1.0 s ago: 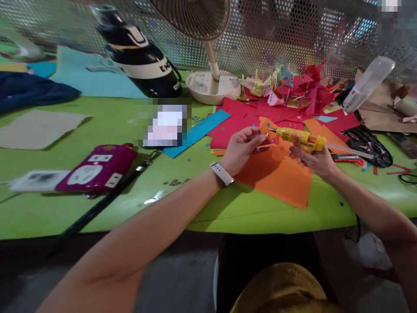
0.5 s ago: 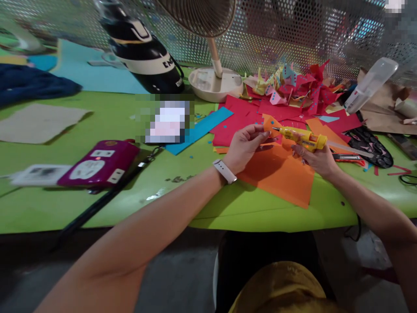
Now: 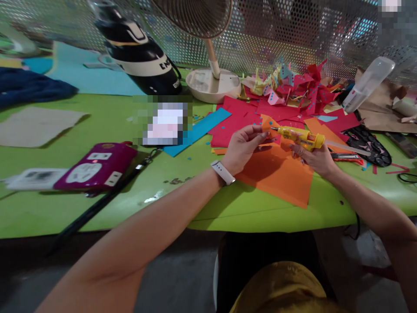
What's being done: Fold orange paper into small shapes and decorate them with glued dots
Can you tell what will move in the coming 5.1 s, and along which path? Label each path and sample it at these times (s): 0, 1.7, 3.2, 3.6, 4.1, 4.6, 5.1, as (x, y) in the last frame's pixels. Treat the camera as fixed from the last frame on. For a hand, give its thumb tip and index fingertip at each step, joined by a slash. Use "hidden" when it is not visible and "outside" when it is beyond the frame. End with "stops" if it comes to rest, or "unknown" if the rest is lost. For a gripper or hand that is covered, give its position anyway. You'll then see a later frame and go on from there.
yellow hot glue gun: (301, 137) (301, 138) (370, 144) (368, 154) stops
small folded orange paper with blue dots: (270, 127) (270, 128) (270, 128) (268, 123) (252, 109) (254, 110) (255, 112)
metal tweezers: hidden hidden (301, 142) (301, 142) (299, 137) (296, 119) (304, 122)
left hand: (270, 133)/(266, 132) (271, 133)/(268, 133) (266, 129)/(262, 128) (261, 124)/(255, 123) (242, 111)/(236, 112) (246, 114)/(240, 114) (247, 114)/(241, 115)
right hand: (288, 145)/(289, 140) (288, 145)/(289, 143) (357, 154)/(366, 141) (362, 140)/(356, 133) (298, 153)/(296, 155) (289, 124)/(290, 125) (282, 118)/(289, 130)

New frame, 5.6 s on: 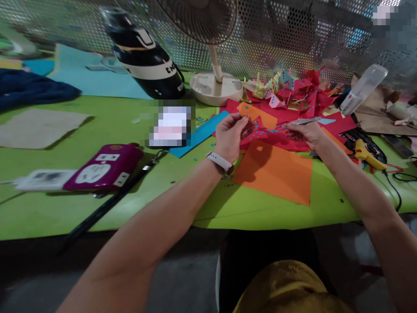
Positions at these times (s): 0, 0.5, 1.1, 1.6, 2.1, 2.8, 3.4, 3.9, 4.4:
small folded orange paper with blue dots: (257, 115) (257, 114) (257, 115) (257, 115) (258, 117) (258, 117) (264, 124) (270, 129) (270, 129)
metal tweezers: (302, 123) (299, 126) (296, 129) (290, 130) (286, 133) (286, 134) (296, 128) stops
left hand: (250, 117)/(243, 117) (250, 115)/(242, 116) (248, 116)/(241, 117) (249, 117)/(243, 117) (250, 117)/(243, 117) (251, 117)/(244, 119) (258, 125)/(252, 125) (264, 130)/(262, 130) (265, 130)/(261, 130)
right hand: (283, 123)/(288, 126) (283, 116)/(285, 125) (281, 126)/(284, 126) (274, 130)/(277, 128) (270, 134)/(272, 131) (271, 134)/(273, 132) (281, 127)/(280, 125) stops

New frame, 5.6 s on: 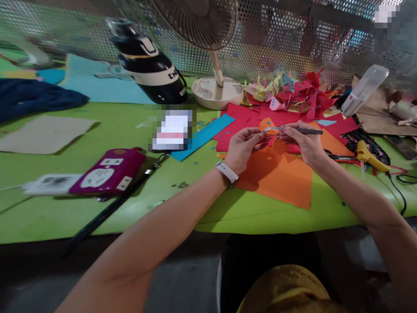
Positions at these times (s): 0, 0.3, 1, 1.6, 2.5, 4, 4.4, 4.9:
right hand: (282, 125)/(283, 128) (282, 127)/(282, 129) (278, 138)/(276, 134) (286, 123)/(286, 126) (285, 125)/(287, 123) (284, 128)/(289, 125) stops

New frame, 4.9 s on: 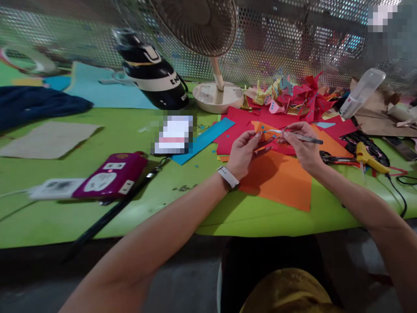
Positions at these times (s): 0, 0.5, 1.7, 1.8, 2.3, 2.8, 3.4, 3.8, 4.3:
small folded orange paper with blue dots: (268, 132) (267, 132) (269, 133) (269, 133) (269, 132) (270, 134) (268, 139) (271, 143) (270, 142)
metal tweezers: (296, 136) (295, 137) (296, 135) (296, 135) (296, 135) (306, 127) (293, 143) stops
left hand: (263, 134)/(259, 135) (264, 134)/(258, 137) (266, 135)/(260, 136) (266, 135)/(261, 136) (266, 135)/(259, 136) (265, 132)/(257, 133) (268, 134)/(263, 138) (264, 133)/(267, 137) (269, 134)/(274, 144)
right hand: (282, 131)/(288, 129) (281, 132)/(286, 130) (284, 129)/(290, 128) (284, 129)/(290, 128) (285, 129)/(290, 129) (291, 123)/(294, 122) (290, 135)/(279, 133) (274, 142)/(275, 140) (270, 142)/(273, 142)

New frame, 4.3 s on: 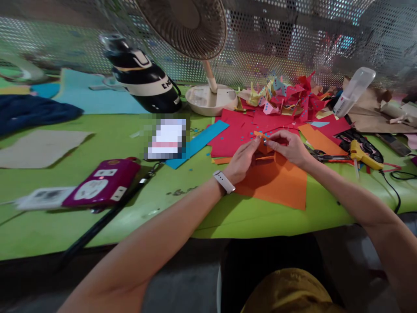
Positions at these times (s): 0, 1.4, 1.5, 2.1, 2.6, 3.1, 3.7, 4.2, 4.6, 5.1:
yellow hot glue gun: (362, 155) (362, 155) (362, 155) (365, 152) (384, 128) (291, 143) stops
small folded orange paper with blue dots: (265, 143) (270, 139) (267, 136) (268, 136) (268, 133) (263, 129) stops
tiny blue paper dot: hidden (263, 137) (261, 136) (263, 136) (263, 131) stops
left hand: (262, 135)/(268, 144) (268, 140)/(265, 147) (267, 139)/(265, 146) (266, 140)/(265, 147) (265, 136)/(264, 141) (260, 134)/(261, 139) (263, 135)/(265, 140) stops
right hand: (264, 143)/(267, 143) (336, 114)/(335, 118) (348, 139)/(343, 135) (359, 158)/(359, 155) (365, 133)/(370, 127) (278, 149)/(280, 152) (280, 150)/(285, 159) stops

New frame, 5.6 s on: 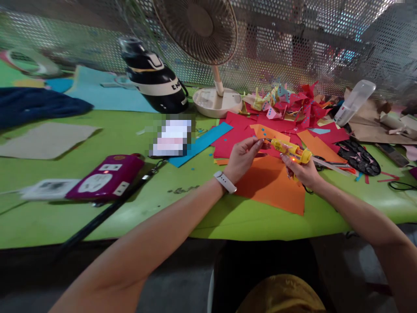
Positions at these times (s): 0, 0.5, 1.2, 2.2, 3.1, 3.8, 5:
yellow hot glue gun: (293, 152) (323, 133) (366, 159) (364, 164) stops
small folded orange paper with blue dots: (267, 133) (263, 131) (259, 127) (249, 119) (252, 124) stops
metal tweezers: (288, 147) (288, 147) (288, 147) (291, 142) (289, 126) (283, 133) hidden
tiny blue paper dot: (262, 133) (259, 131) (252, 126) (241, 118) (245, 123) stops
left hand: (266, 140)/(267, 145) (262, 137)/(263, 142) (253, 130)/(253, 134) (240, 122)/(242, 126) (246, 125)/(245, 130) stops
right hand: (279, 156)/(286, 165) (306, 138)/(320, 145) (359, 166)/(367, 156) (292, 142)/(286, 141) (280, 131)/(281, 134) (274, 136)/(270, 137) unknown

